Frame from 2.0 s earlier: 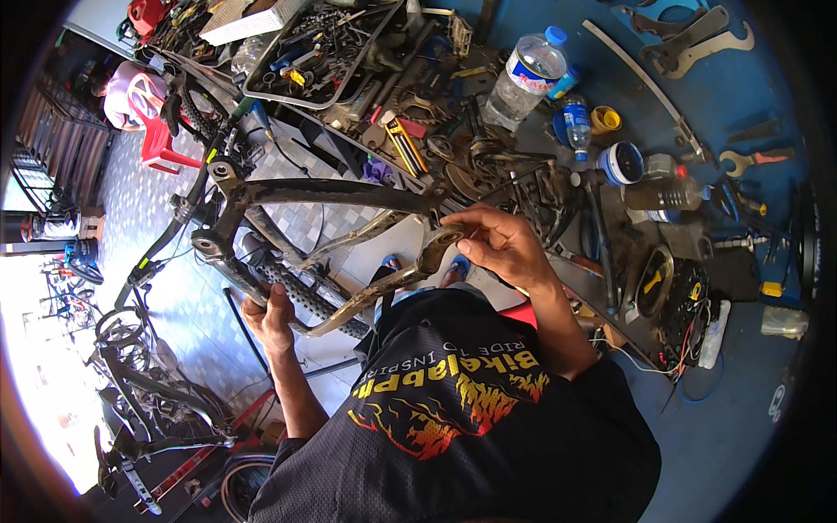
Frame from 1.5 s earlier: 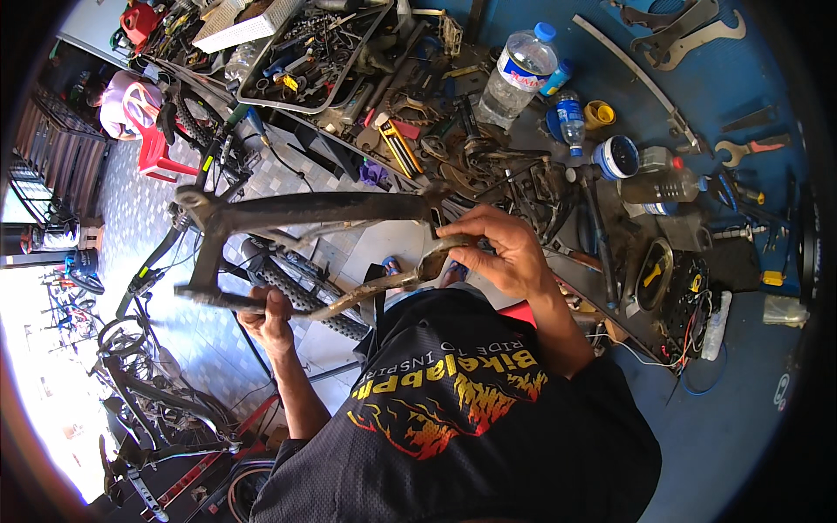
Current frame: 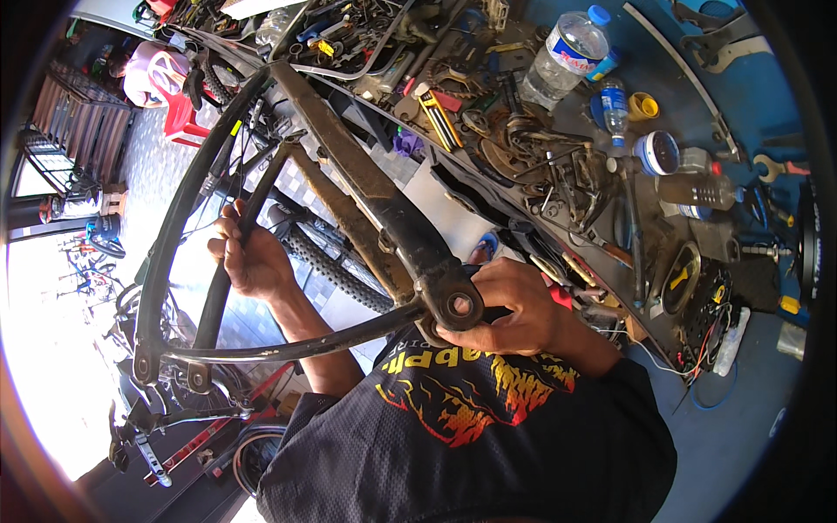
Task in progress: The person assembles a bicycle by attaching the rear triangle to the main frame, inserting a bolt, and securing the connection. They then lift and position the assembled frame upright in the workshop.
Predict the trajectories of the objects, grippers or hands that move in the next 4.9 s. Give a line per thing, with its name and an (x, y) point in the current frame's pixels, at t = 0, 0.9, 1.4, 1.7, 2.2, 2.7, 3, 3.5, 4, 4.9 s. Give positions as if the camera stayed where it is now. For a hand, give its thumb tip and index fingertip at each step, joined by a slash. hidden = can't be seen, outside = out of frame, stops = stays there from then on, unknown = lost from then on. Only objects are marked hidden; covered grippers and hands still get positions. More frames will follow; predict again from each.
dark bicycle rear triangle: (347, 170) (377, 136) (388, 126) (371, 128) (363, 130) (361, 144) (368, 154) (369, 190) (317, 281) (405, 435)
left hand: (227, 244)/(234, 254) (286, 195)/(289, 218) (273, 194)/(293, 221) (262, 197)/(288, 216) (264, 201)/(290, 218) (271, 213)/(295, 229) (281, 219)/(302, 241) (329, 248)/(339, 267) (325, 329)/(343, 336) (417, 447)/(425, 447)
right hand: (454, 335)/(448, 335) (487, 242)/(484, 225) (584, 189)/(550, 187) (558, 183)/(560, 191) (560, 201)/(567, 181) (551, 217)/(554, 196) (558, 219)/(559, 197) (525, 188)/(520, 173) (402, 188)/(389, 180) (363, 300)/(351, 299)

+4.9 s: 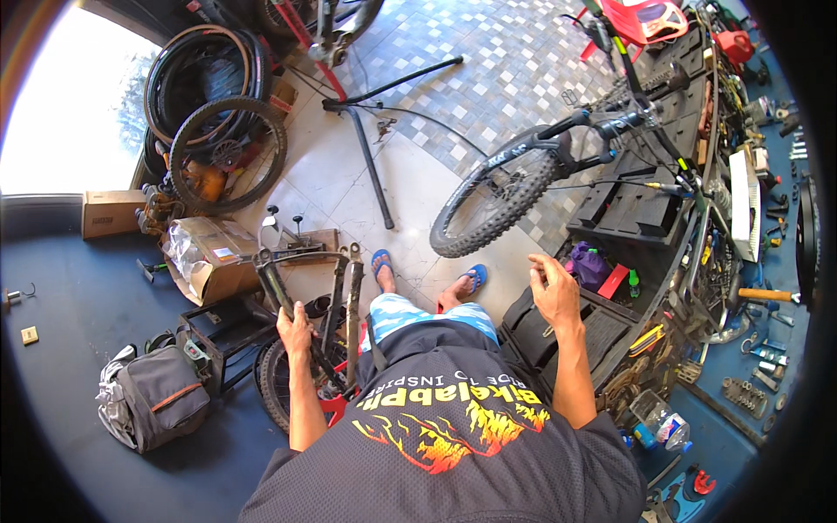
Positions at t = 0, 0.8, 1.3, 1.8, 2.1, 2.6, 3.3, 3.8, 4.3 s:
dark bicycle rear triangle: (311, 281) (290, 277) (299, 290) (303, 302) (289, 277) (231, 165) (268, 68) (264, 58) (267, 56)
left hand: (299, 300)/(298, 308) (289, 281)/(287, 287) (305, 303)/(304, 309) (309, 314)/(310, 320) (295, 297)/(293, 299) (235, 185)/(238, 194) (268, 88)/(262, 97) (267, 79)/(259, 93) (266, 78)/(257, 90)
right hand: (535, 272)/(533, 257) (419, 278)/(430, 281) (417, 285)/(423, 279) (404, 281)/(409, 270) (401, 281)/(406, 268) (380, 243)/(383, 232) (427, 101)/(429, 97) (391, 82)/(393, 78) (394, 73)/(396, 70)

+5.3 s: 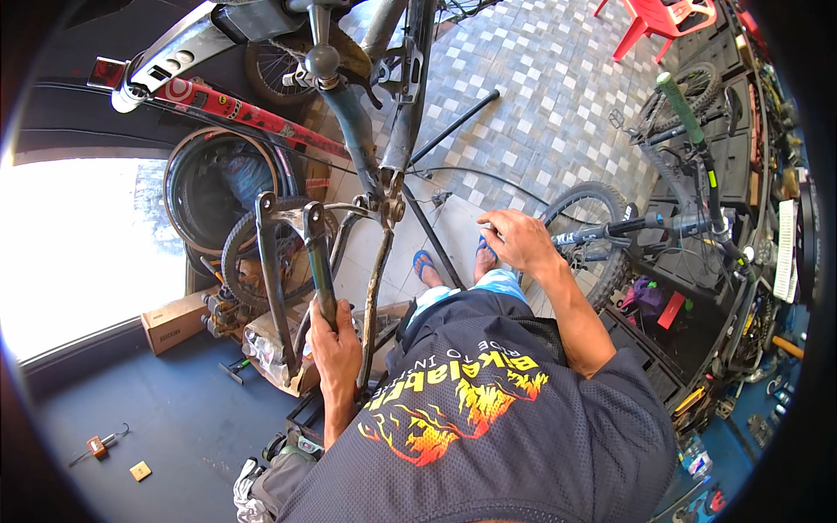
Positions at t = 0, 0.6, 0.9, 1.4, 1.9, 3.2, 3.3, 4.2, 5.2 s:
dark bicycle rear triangle: (320, 261) (317, 263) (315, 263) (314, 262) (315, 263) (313, 263) (311, 263) (316, 273) (312, 301)
left hand: (343, 301)/(336, 305) (342, 294)/(337, 304) (341, 297)/(335, 307) (341, 295)/(338, 308) (340, 295)/(337, 307) (339, 294)/(336, 304) (339, 294)/(336, 305) (327, 278)/(327, 286) (321, 307)/(323, 308)
right hand: (486, 232)/(484, 220) (490, 229)/(487, 217) (491, 229)/(488, 216) (493, 227)/(490, 215) (494, 226)/(491, 214) (499, 229)/(498, 219) (500, 231)/(499, 222) (487, 339)/(496, 331) (457, 397)/(469, 386)

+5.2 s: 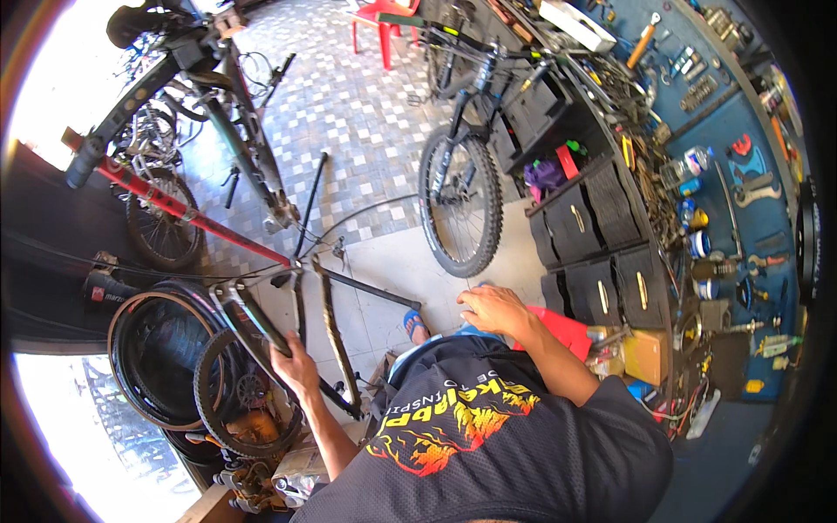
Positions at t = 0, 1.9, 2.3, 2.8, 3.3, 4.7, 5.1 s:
dark bicycle rear triangle: (277, 333) (434, 312) (420, 311) (418, 310) (421, 310) (384, 275) (343, 311)
left hand: (287, 331)/(292, 337) (436, 351)/(422, 352) (423, 348)/(410, 350) (417, 346)/(406, 351) (420, 345)/(408, 345) (355, 337)/(348, 343) (309, 357)/(319, 354)
right hand: (464, 315)/(464, 301) (484, 282)/(486, 255) (474, 279)/(477, 249) (476, 281)/(479, 252) (477, 283)/(482, 252) (480, 304)/(478, 247) (474, 341)/(456, 267)

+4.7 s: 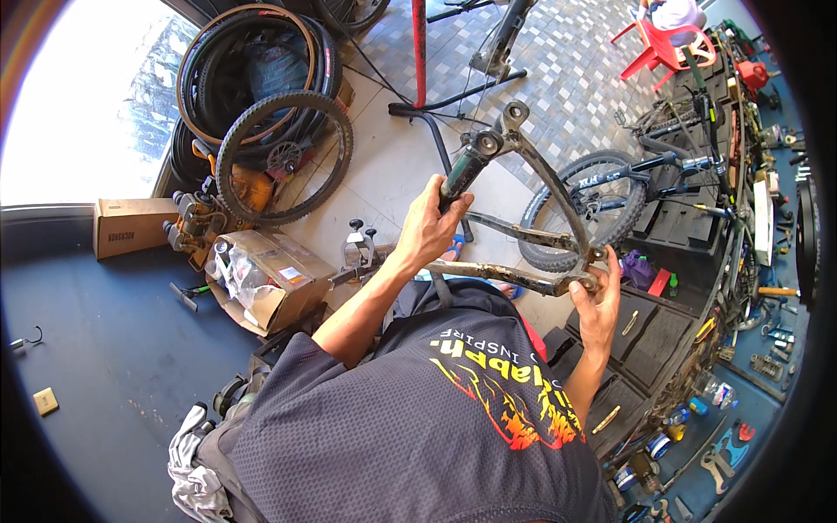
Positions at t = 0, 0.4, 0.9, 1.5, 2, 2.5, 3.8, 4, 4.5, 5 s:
dark bicycle rear triangle: (543, 183) (497, 167) (502, 159) (471, 185) (472, 187) (606, 140) (619, 136) (617, 137) (620, 126) (578, 141)
left hand: (471, 196)/(452, 195) (414, 168)/(420, 176) (411, 142)/(426, 158) (452, 120)/(453, 154) (460, 119)/(457, 152) (478, 111)/(486, 125) (514, 176)/(498, 167) (516, 179)/(500, 170) (468, 117)/(476, 129) (449, 65)/(467, 99)
right hand: (574, 284)/(607, 248) (561, 302)/(606, 239) (549, 307)/(595, 241) (514, 305)/(548, 264) (519, 312)/(551, 270) (632, 267)/(652, 228) (637, 268)/(639, 222) (610, 254)/(638, 224) (642, 273)/(645, 230) (620, 267)/(638, 239)

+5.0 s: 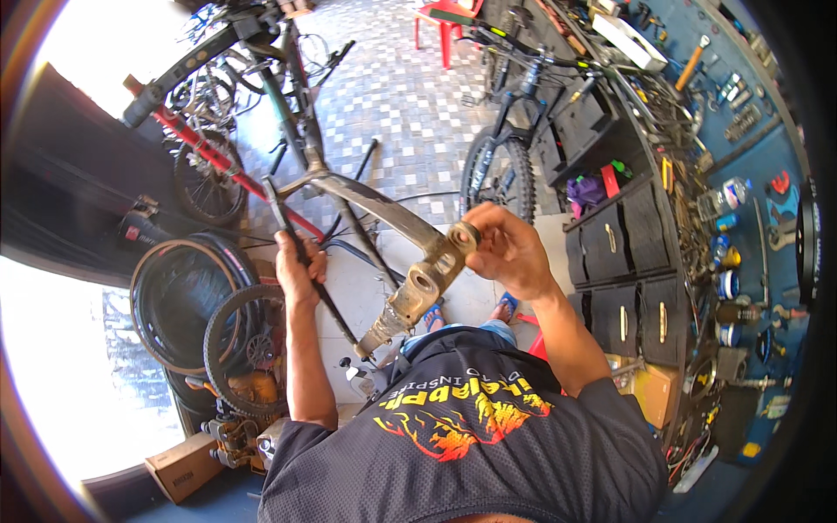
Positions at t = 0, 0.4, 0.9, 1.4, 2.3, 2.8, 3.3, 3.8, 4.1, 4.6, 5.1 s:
dark bicycle rear triangle: (373, 209) (373, 252) (380, 232) (399, 243) (405, 206) (426, 237) (422, 231) (403, 249) (291, 258) (61, 160) (91, 112)
left hand: (271, 234)/(303, 242) (311, 202)/(332, 229) (320, 182)/(337, 214) (349, 195)/(357, 233) (350, 218)/(347, 242) (423, 297)/(408, 285) (435, 328)/(455, 317) (401, 291)/(394, 286) (281, 275)/(276, 276) (22, 227)/(35, 249) (55, 95)/(60, 112)
right hand: (467, 269)/(463, 234) (440, 341)/(397, 344) (457, 351)/(401, 307) (458, 328)/(411, 299) (491, 242)/(487, 224) (504, 232)/(488, 221) (525, 156)/(484, 152) (510, 235)/(501, 229) (534, 267)/(527, 272) (507, 251)/(514, 242) (451, 278)/(466, 272)

